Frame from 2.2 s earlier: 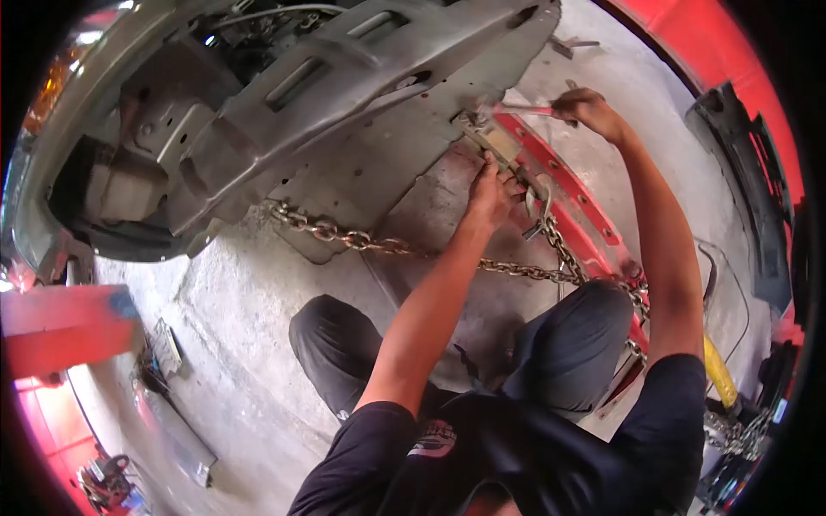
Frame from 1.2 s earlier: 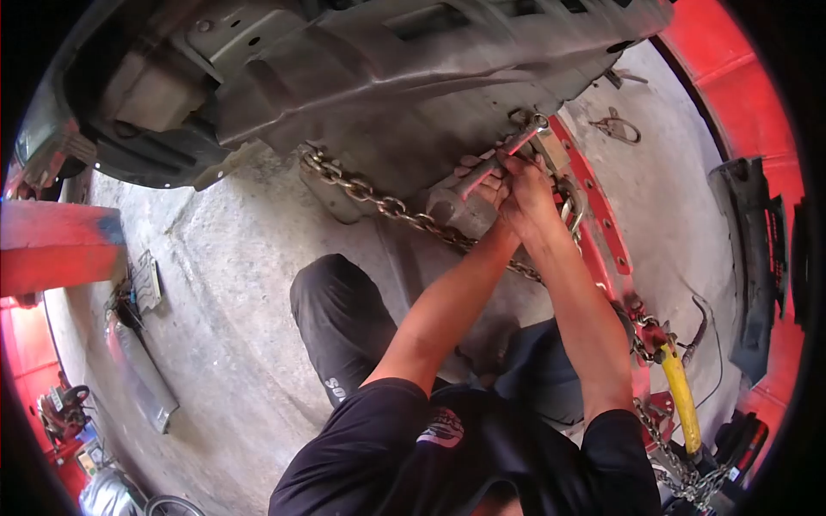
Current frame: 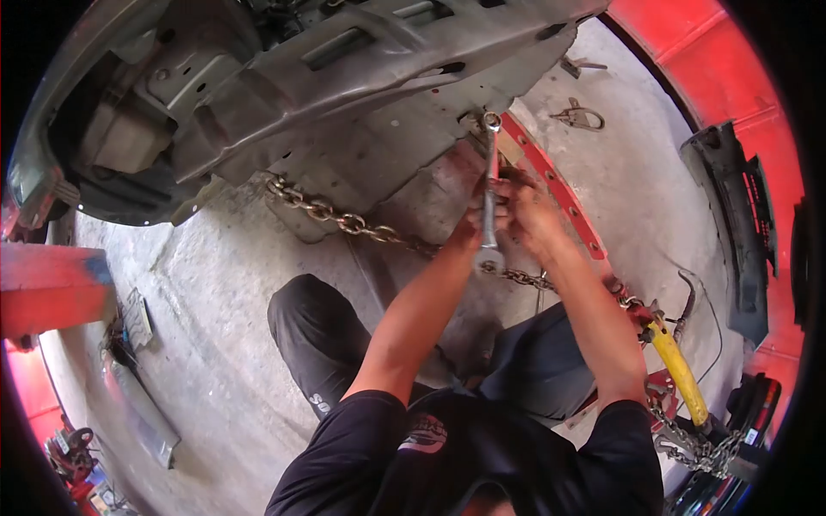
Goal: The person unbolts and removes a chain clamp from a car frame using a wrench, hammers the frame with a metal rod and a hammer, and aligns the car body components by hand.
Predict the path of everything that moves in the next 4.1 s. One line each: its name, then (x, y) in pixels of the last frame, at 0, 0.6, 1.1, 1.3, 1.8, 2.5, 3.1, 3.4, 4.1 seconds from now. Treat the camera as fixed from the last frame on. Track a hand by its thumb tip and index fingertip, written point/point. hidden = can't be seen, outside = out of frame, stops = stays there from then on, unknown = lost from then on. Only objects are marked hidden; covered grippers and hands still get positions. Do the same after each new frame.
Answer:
silver combination wrench: (490, 193) (499, 189) (541, 125) (533, 196) (434, 173) (448, 165) (563, 125) (515, 193) (442, 146)
metal pulling clamp with ring: (508, 152) (488, 142) (503, 148) (490, 144) (485, 142) (501, 151) (499, 146) (494, 145) (502, 150)
left hand: (499, 163)/(528, 174) (494, 161)/(518, 164) (495, 151)/(509, 158) (496, 152)/(508, 155) (459, 157)/(483, 151) (496, 155)/(504, 158) (498, 152)/(508, 158) (495, 159)/(519, 171) (497, 152)/(505, 161)
right hand: (498, 184)/(491, 176) (517, 177)/(499, 179) (569, 145)/(562, 147) (537, 177)/(531, 181) (459, 168)/(454, 157) (452, 155)/(449, 149) (577, 146)/(565, 138) (520, 194)/(511, 183) (429, 147)/(422, 139)

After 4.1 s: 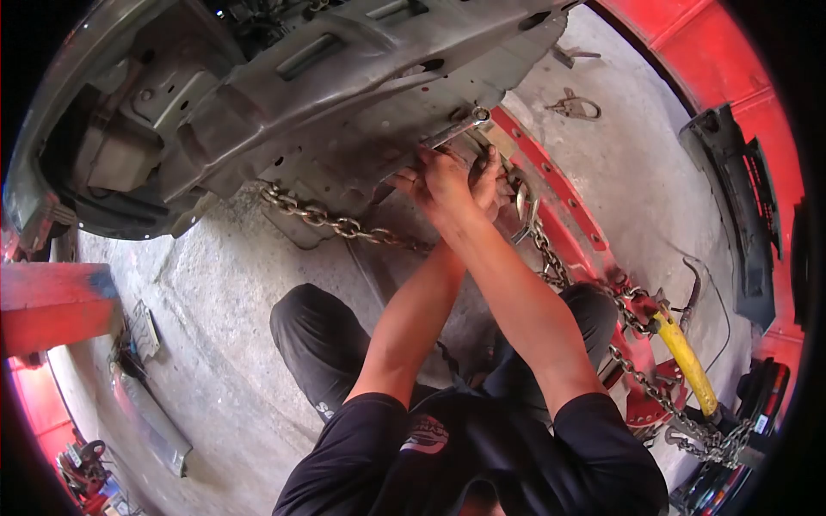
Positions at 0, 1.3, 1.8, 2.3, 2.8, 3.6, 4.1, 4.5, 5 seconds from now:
silver combination wrench: (432, 144) (486, 83) stops
metal pulling clamp with ring: (496, 144) (495, 141) (488, 149) (487, 137) (491, 149) (483, 154) (491, 151) (494, 155) (532, 178)
metal hook on a chain: (525, 209) (525, 209) (525, 209) (525, 209) (530, 205) (557, 221) (542, 291) (533, 274) (533, 274)
left hand: (491, 148)/(500, 156) (485, 151)/(506, 158) (469, 143)/(497, 152) (470, 144)/(492, 153) (471, 145)/(501, 153) (483, 148)/(489, 160) (470, 153)/(500, 150) (481, 151)/(501, 144) (515, 182)/(545, 183)
right hand: (420, 147)/(412, 138) (507, 97)/(505, 83) (484, 122)/(494, 117) (483, 141)/(495, 131) (540, 194)/(528, 176) (568, 216)/(565, 210) (535, 297)/(531, 295) (486, 145)/(497, 131) (515, 167)/(519, 147)

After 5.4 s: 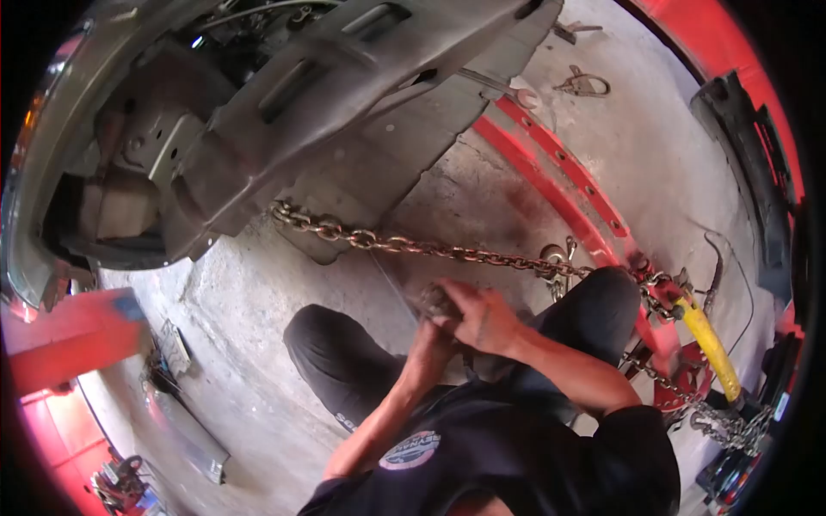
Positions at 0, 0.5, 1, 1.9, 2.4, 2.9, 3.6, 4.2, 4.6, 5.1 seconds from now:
silver combination wrench: (497, 85) (497, 85) (497, 85) (519, 104) (528, 111) (470, 190) (480, 217) (480, 217) (480, 205) (454, 202)
metal pulling clamp with ring: (439, 307) (353, 298) (340, 291) (345, 299) stops
left hand: (438, 321)/(458, 310) (359, 296)/(373, 295) (358, 292)/(337, 287) (435, 184)/(407, 128) (377, 136)/(336, 122) (366, 160)/(341, 138) (335, 114)/(325, 111) (335, 92)/(317, 89) (339, 115)/(330, 109) (371, 184)/(358, 156)
right hand: (443, 322)/(439, 278) (421, 332)/(401, 305) (525, 245)/(516, 210) (538, 124)/(530, 108) (577, 152)/(569, 148) (506, 212)/(506, 204) (507, 229)/(501, 224) (507, 230)/(503, 224) (503, 217)/(502, 212) (493, 230)/(477, 215)

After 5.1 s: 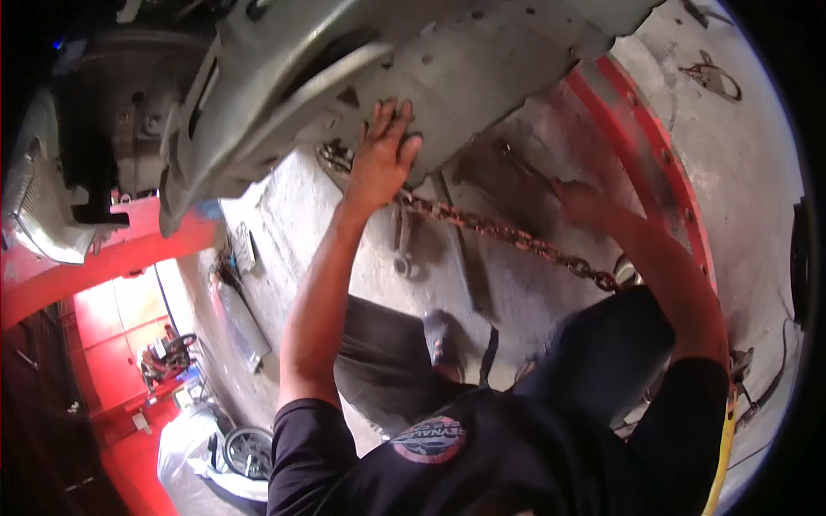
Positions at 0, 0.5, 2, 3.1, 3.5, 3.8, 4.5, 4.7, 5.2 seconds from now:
silver combination wrench: (532, 170) (548, 184) (521, 186) stops
ball-peen hammer: hidden hidden hidden hidden hidden (711, 20) (721, 41) hidden (613, 419)
left hand: (417, 139)/(407, 105) (430, 248)/(415, 233) (439, 192)/(448, 156) (659, 55)/(639, 10) (639, 30)/outside (627, 33)/outside (635, 30)/outside (657, 44)/(651, 4) (465, 291)/(461, 277)
right hand: (570, 215)/(559, 191) (561, 208)/(556, 189) outside/(628, 500) (722, 113)/(722, 100) (701, 40)/(703, 38) (691, 8)/(698, 5) (717, 44)/(712, 29) unknown

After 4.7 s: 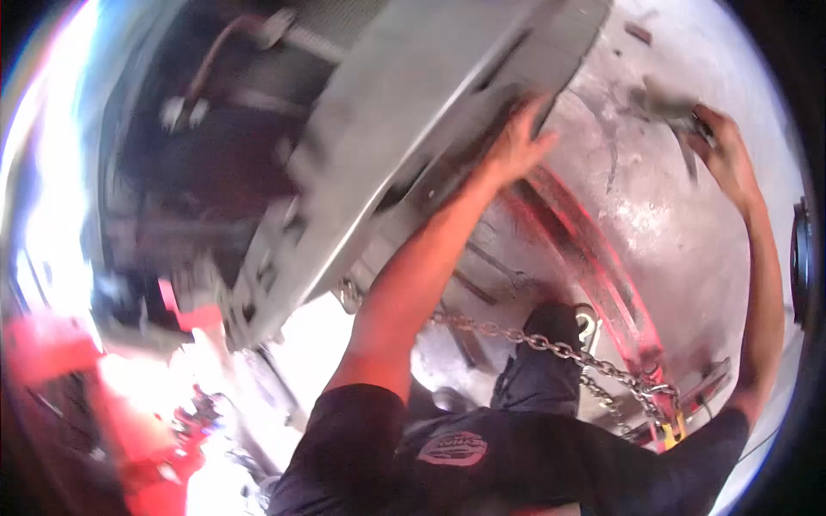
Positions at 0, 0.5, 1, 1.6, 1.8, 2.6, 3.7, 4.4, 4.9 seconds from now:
ball-peen hammer: (674, 116) (499, 452) (472, 387) (487, 379) (484, 388) (479, 404) (368, 491) (391, 441) (430, 376)
long metal rod: (447, 321) (436, 333) (443, 307) (423, 336) (401, 412) (392, 346) (403, 314) stops
left hand: (549, 152)/(544, 108) (433, 358)/(431, 346) (451, 335)/(448, 332) (441, 372)/(438, 369) (406, 454)/(405, 452) (400, 390)/(409, 389) (413, 361)/(438, 368) (413, 366)/(437, 369) (418, 367)/(441, 375)
right hand: (684, 135)/(685, 105) (492, 413)/(505, 409) (469, 357)/(474, 349) (484, 353)/(492, 345) (483, 355)/(489, 347) (475, 380)/(480, 370) (383, 481)/(386, 470) (407, 464)/(416, 448) (436, 385)/(455, 370)

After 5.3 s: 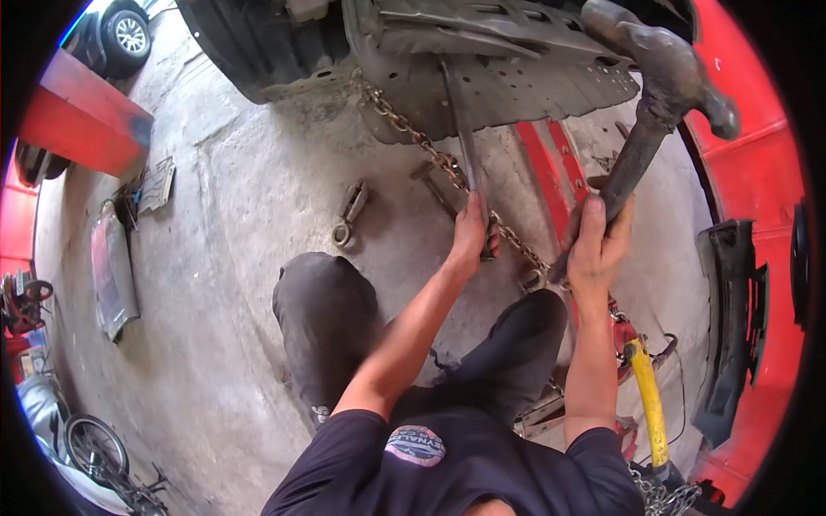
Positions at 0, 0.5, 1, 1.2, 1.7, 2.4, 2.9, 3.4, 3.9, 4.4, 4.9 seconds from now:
ball-peen hammer: (641, 142) (538, 169) (519, 197) (555, 161) (529, 184) (533, 188) (594, 146) (595, 147) (534, 187) (500, 174) (559, 133)
long metal rod: (466, 148) (455, 158) (458, 162) (462, 153) (465, 152) (474, 167) (476, 157) (473, 150) (457, 147) (451, 156) (454, 175)
left hand: (472, 193)/(488, 215) (460, 203)/(475, 226) (460, 200)/(477, 224) (465, 195)/(480, 216) (462, 189)/(478, 215) (470, 178)/(486, 203) (473, 169)/(487, 191) (472, 170)/(483, 194) (460, 183)/(476, 209) (454, 198)/(468, 225) (461, 224)/(476, 252)
right hand: (594, 197)/(589, 181) (532, 212)/(535, 204) (512, 217)/(518, 223) (550, 207)/(547, 206) (527, 204)/(533, 197) (526, 204)/(528, 209) (557, 175)/(561, 169) (562, 184)/(563, 182) (533, 215)/(533, 225) (505, 194)/(518, 192) (531, 187)/(536, 188)

